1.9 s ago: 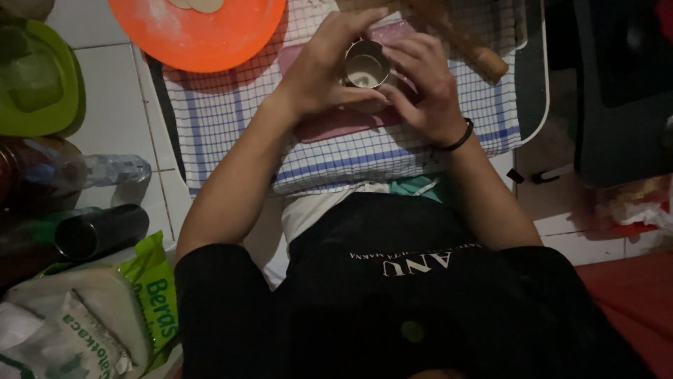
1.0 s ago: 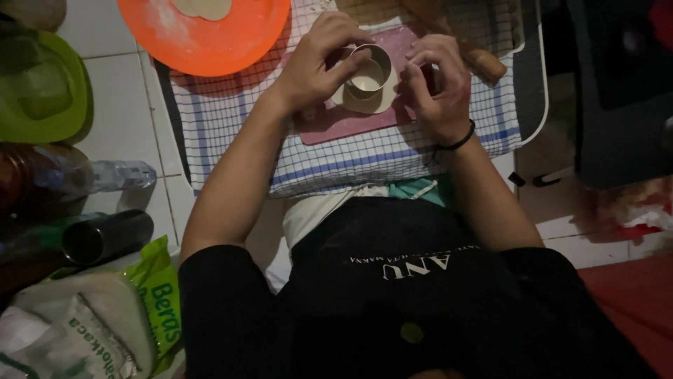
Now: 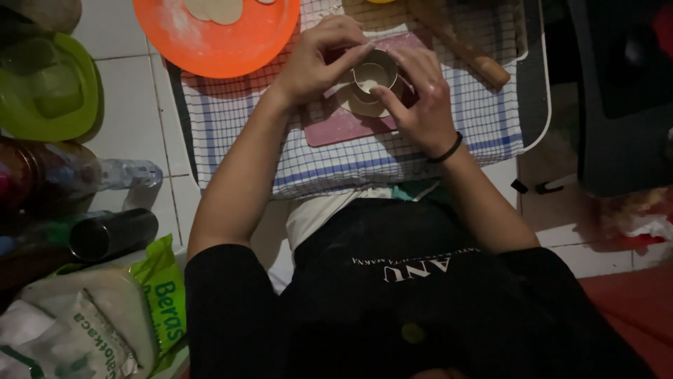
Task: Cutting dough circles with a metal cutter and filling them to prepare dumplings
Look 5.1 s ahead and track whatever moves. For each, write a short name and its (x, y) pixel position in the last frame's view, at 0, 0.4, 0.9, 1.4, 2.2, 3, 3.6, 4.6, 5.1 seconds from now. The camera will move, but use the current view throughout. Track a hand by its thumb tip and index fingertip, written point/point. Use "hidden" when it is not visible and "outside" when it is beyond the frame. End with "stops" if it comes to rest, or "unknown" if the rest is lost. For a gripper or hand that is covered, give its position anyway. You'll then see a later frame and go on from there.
left hand: (369, 52)/(371, 49) (368, 51)/(368, 51) (369, 60)/(372, 50) (369, 81)/(378, 53) (368, 89)/(379, 54) stops
right hand: (373, 88)/(387, 49) (372, 89)/(388, 51) (374, 91)/(382, 54) (375, 93)/(384, 60) (379, 92)/(388, 68) (386, 98)/(375, 63) (382, 91)/(378, 70) (380, 90)/(385, 59) (381, 91)/(384, 44)

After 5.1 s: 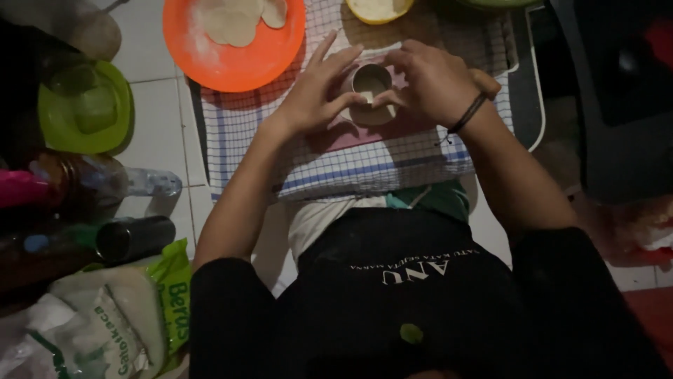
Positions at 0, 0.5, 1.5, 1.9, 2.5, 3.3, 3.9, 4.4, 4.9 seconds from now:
round metal cutter: (371, 83) (358, 76) (358, 80) hidden hidden hidden hidden hidden hidden
left hand: (362, 101)/(362, 55) (357, 119)/(364, 61) (350, 119)/(363, 63) (349, 116)/(359, 63) (349, 117)/(358, 70) (349, 119)/(358, 69) (350, 118)/(355, 86) stops
right hand: (377, 102)/(379, 60) (342, 76)/(355, 53) (348, 75)/(361, 65) (345, 81)/(354, 69) stops

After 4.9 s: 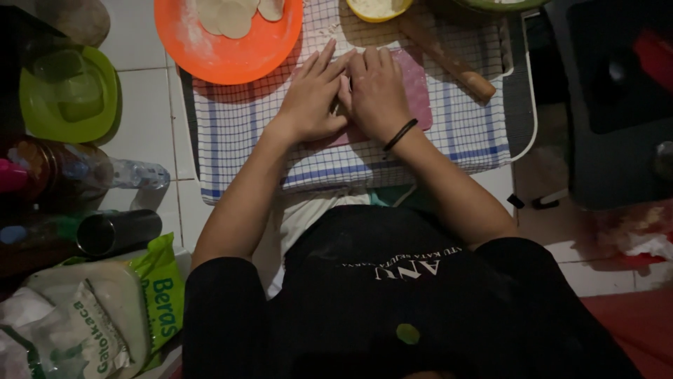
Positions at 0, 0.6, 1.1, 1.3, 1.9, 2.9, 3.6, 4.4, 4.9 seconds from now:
round metal cutter: hidden (368, 85) (409, 52) (413, 51) (331, 49) (327, 26) stops
left hand: (344, 116)/(349, 87) (362, 117)/(364, 62) (363, 118)/(360, 68) (363, 112)/(359, 72) (346, 90)/(341, 91) (346, 81)/(342, 78) (357, 90)/(352, 80) (364, 108)/(358, 77) (365, 106)/(358, 77)
right hand: (341, 80)/(351, 66) (361, 114)/(382, 52) (407, 64)/(444, 25) (408, 58)/(448, 24) (330, 36)/(345, 36) (395, 69)/(397, 76) (382, 79)/(385, 68) (364, 93)/(371, 72) (362, 95)/(371, 62)

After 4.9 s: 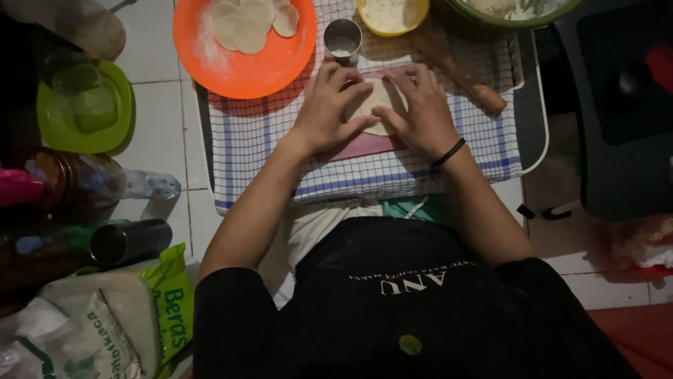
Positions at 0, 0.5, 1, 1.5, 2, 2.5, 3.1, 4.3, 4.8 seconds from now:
rolled dough sheet: (376, 109) (376, 109) (376, 109) (376, 109) (376, 109) (376, 109) (376, 109) (380, 99) (391, 92)
cut dough circle: (374, 100) (370, 99) (372, 96) (373, 99) (369, 102) (363, 90) (336, 19) (261, 8) (261, 8)
left hand: (378, 118)/(371, 90) (376, 119)/(373, 77) (373, 112)/(372, 77) (374, 108)/(366, 101) (366, 107)/(365, 99) (360, 94)/(363, 85) (326, 15)/(323, 24) (372, 98)/(364, 85) (374, 72)/(377, 67)
right hand: (375, 108)/(384, 76) (373, 107)/(380, 90) (374, 100)/(384, 99) (372, 106)/(377, 94) (379, 101)/(380, 97) (372, 74)/(375, 74) (351, 14)/(356, 21) (393, 113)/(410, 101) (417, 90)/(416, 85)

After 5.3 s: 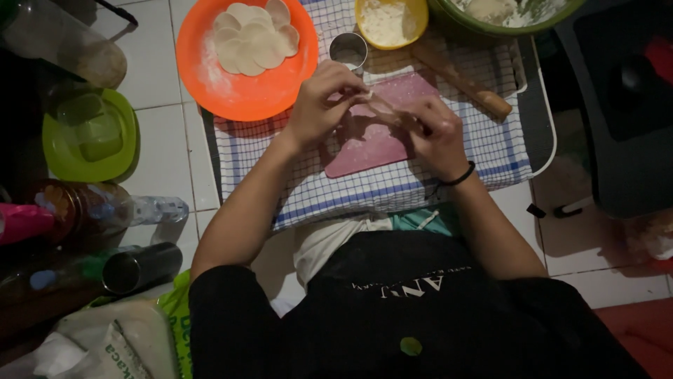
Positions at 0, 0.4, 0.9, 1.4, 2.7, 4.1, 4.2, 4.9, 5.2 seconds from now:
rolled dough sheet: (387, 112) (378, 115) (375, 117) (382, 125) (398, 116) (393, 114) (396, 114) (395, 113) (400, 120)
left hand: (367, 98)/(366, 91) (367, 90)/(371, 88) (371, 88)/(373, 82) (392, 97)/(388, 94) (399, 117)/(400, 111) (400, 113)/(396, 104) (401, 115)/(396, 107) (392, 97)/(393, 96) (405, 120)/(401, 115)
right hand: (402, 118)/(401, 109) (390, 127)/(391, 119) (391, 128)/(393, 110) (389, 134)/(393, 130) (395, 123)/(398, 103) (390, 131)/(398, 98) (393, 126)/(401, 102) (391, 122)/(401, 102) (406, 116)/(404, 118)

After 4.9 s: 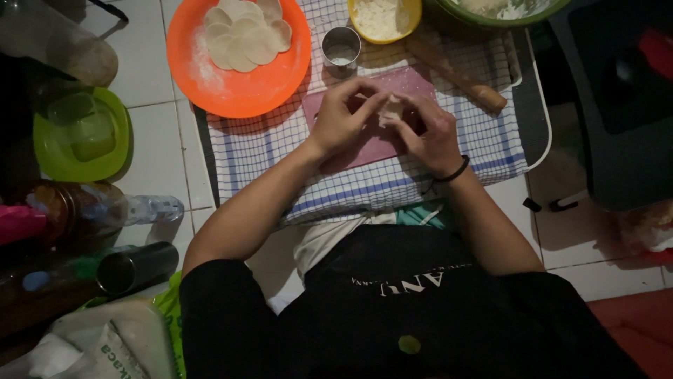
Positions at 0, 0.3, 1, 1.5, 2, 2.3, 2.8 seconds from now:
rolled dough sheet: (390, 109) (395, 116) (392, 111) (397, 115) (396, 110) (397, 111) (445, 93)
left hand: (387, 93)/(388, 92) (400, 116)/(396, 111) (395, 112)/(395, 104) (393, 109)/(395, 101) (394, 102)/(396, 98) (393, 115)/(398, 105) (382, 107)/(358, 133)
right hand: (386, 119)/(396, 98) (401, 112)/(400, 114) (399, 109)/(400, 106) (403, 113)/(399, 112) (395, 112)/(402, 101) (393, 114)/(399, 111) (453, 91)/(448, 78)

